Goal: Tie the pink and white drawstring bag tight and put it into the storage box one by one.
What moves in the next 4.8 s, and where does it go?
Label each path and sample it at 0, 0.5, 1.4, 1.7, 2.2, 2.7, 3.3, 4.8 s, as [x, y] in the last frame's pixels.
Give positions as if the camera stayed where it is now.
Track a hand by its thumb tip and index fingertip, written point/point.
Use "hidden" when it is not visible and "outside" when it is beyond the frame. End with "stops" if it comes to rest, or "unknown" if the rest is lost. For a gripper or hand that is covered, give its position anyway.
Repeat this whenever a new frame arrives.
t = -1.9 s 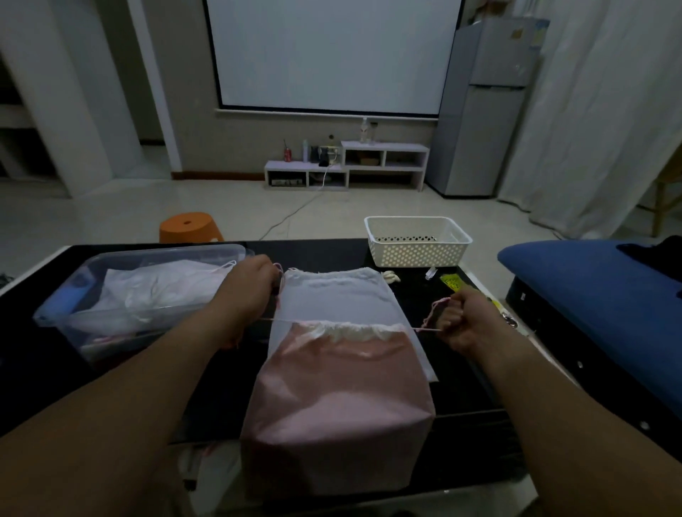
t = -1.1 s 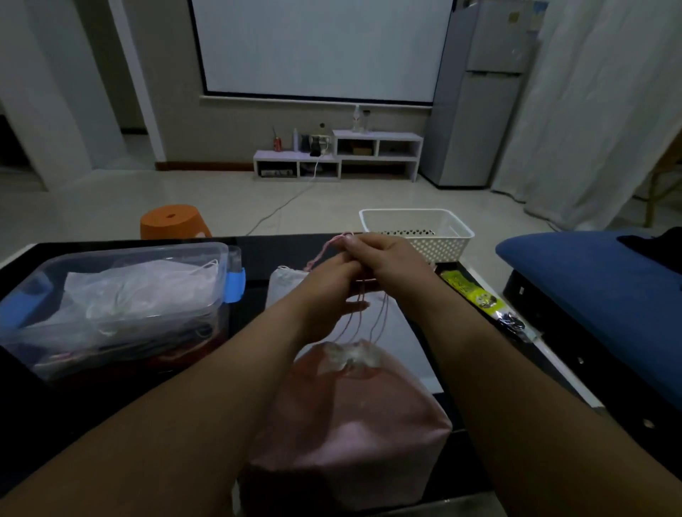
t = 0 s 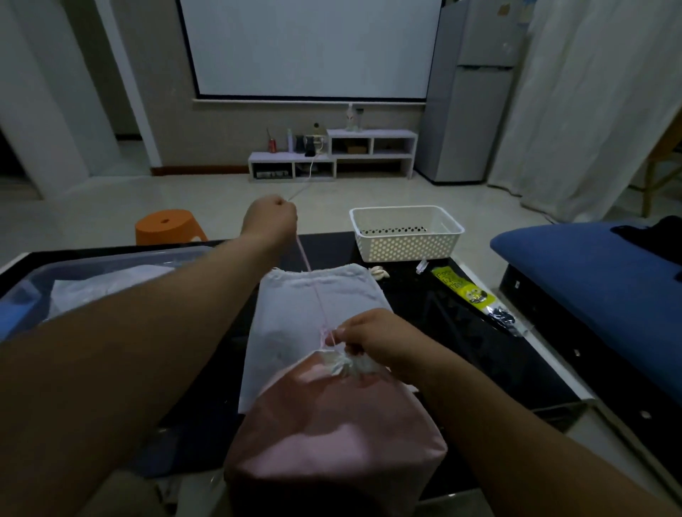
pink drawstring bag: [336, 429] [329, 420] [323, 422] [324, 427] [331, 423] [345, 423] [340, 412] [323, 356]
left hand: [287, 208]/[295, 218] [325, 257]/[310, 274] [319, 319]/[319, 338] [330, 332]/[325, 343] [328, 331]/[322, 338] [322, 328]/[319, 338] [297, 326]/[285, 341] [292, 315]/[303, 345]
right hand: [336, 335]/[326, 346] [335, 320]/[333, 341] [322, 319]/[324, 329] [325, 328]/[325, 327] [325, 320]/[323, 324] [324, 315]/[322, 317] [339, 308]/[338, 314] [354, 389]/[364, 389]

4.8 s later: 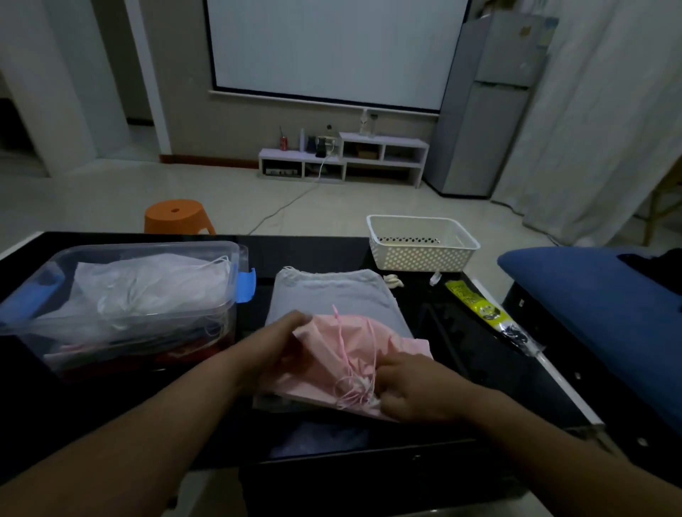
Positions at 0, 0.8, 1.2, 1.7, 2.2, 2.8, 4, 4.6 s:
pink drawstring bag: [343, 360] [365, 359] [263, 266] [105, 275] [153, 299] [152, 286] stops
white drawstring bag: [336, 296] [336, 296] [336, 296] [336, 296] [336, 296] [336, 296] [339, 342] [350, 379]
left hand: [316, 318]/[322, 348] [309, 335]/[299, 334] [182, 239]/[182, 237] [80, 233]/[87, 212] [137, 324]/[153, 277] [174, 238]/[178, 237] [301, 336]/[281, 320] [282, 341]/[272, 318]
right hand: [375, 396]/[381, 397] [408, 353]/[418, 340] [345, 242]/[362, 237] [156, 277]/[158, 263] [166, 315]/[170, 286] [284, 241]/[285, 248] [388, 340]/[407, 335] [418, 355]/[418, 363]

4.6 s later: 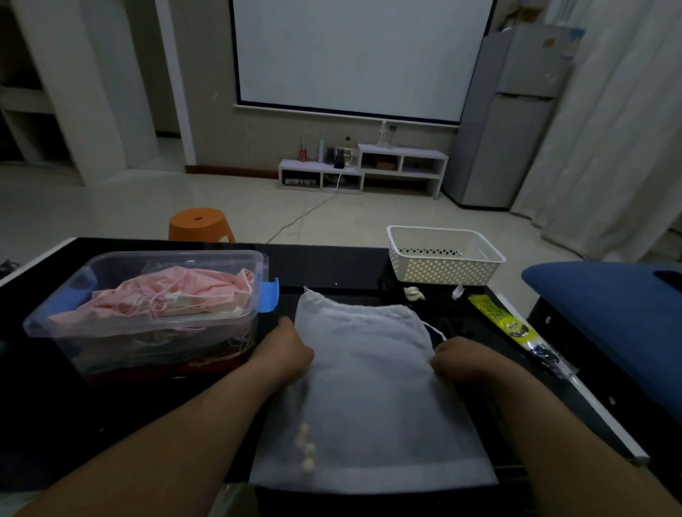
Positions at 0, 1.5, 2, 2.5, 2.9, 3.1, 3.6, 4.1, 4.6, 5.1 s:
white drawstring bag: [371, 394] [371, 414] [377, 415] [381, 420] [388, 445] [384, 443] [384, 442] [375, 439] [366, 436] [383, 469]
left hand: [301, 352]/[291, 328] [316, 313]/[328, 321] [306, 312]/[322, 321] [299, 303]/[306, 313] [327, 314]/[325, 340] [324, 316]/[320, 340] [392, 275]/[408, 286] [363, 267]/[372, 281] [354, 270]/[364, 281] [375, 243]/[392, 258]
right hand: [441, 373]/[441, 380] [418, 323]/[412, 328] [437, 315]/[445, 321] [454, 316]/[461, 320] [466, 343]/[461, 345] [449, 320]/[452, 334] [392, 265]/[378, 269] [386, 347]/[374, 352] [369, 342]/[361, 347] [377, 376]/[378, 391]

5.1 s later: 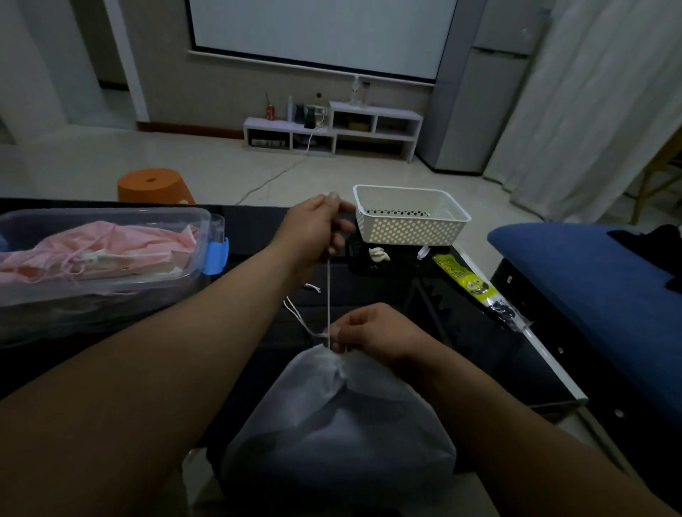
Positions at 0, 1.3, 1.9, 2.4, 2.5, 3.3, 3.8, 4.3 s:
white drawstring bag: [339, 426] [345, 412] [351, 419] [380, 408] [359, 410] [345, 392] [338, 367] [339, 312]
left hand: [331, 197]/[350, 213] [339, 330]/[334, 334] [335, 324]/[328, 331] [336, 309]/[328, 320] [327, 324]/[316, 329] [303, 314]/[288, 322] [286, 242]/[289, 227] [321, 345]/[331, 315]
right hand: [334, 337]/[335, 351] [337, 319]/[338, 319] [330, 309]/[331, 312] [342, 303]/[341, 305] [350, 300]/[349, 303] [347, 298]/[350, 306] [353, 270]/[353, 274] [357, 258]/[354, 253]

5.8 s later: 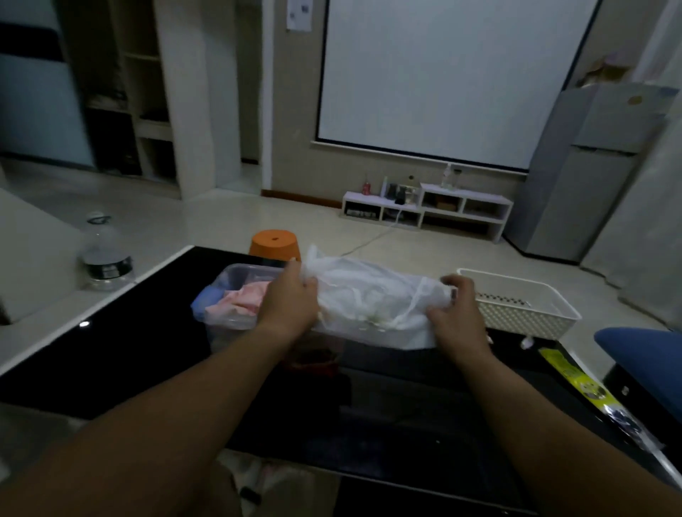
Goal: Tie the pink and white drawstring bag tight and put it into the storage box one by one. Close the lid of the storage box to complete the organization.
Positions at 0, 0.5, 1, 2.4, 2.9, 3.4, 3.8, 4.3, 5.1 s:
white drawstring bag: [373, 303] [291, 291] [289, 306] [281, 304] stops
clear box lid with blue handle: hidden hidden [291, 280] [294, 283] [299, 243] [285, 281] [281, 294] stops
left hand: [311, 276]/[309, 273] [268, 281]/[267, 283] [277, 317]/[271, 297] [257, 260]/[245, 278] [234, 186]/[248, 216] [216, 262]/[220, 261] [213, 287]/[220, 279] [216, 276]/[203, 289] [221, 273]/[212, 294]
right hand: [433, 311]/[440, 282] [318, 281]/[316, 267] [291, 321]/[300, 304] [332, 258]/[340, 279] [365, 211]/[359, 233] [355, 281]/[365, 255] [345, 301]/[349, 284] [344, 287]/[346, 294] [346, 298]/[348, 307]

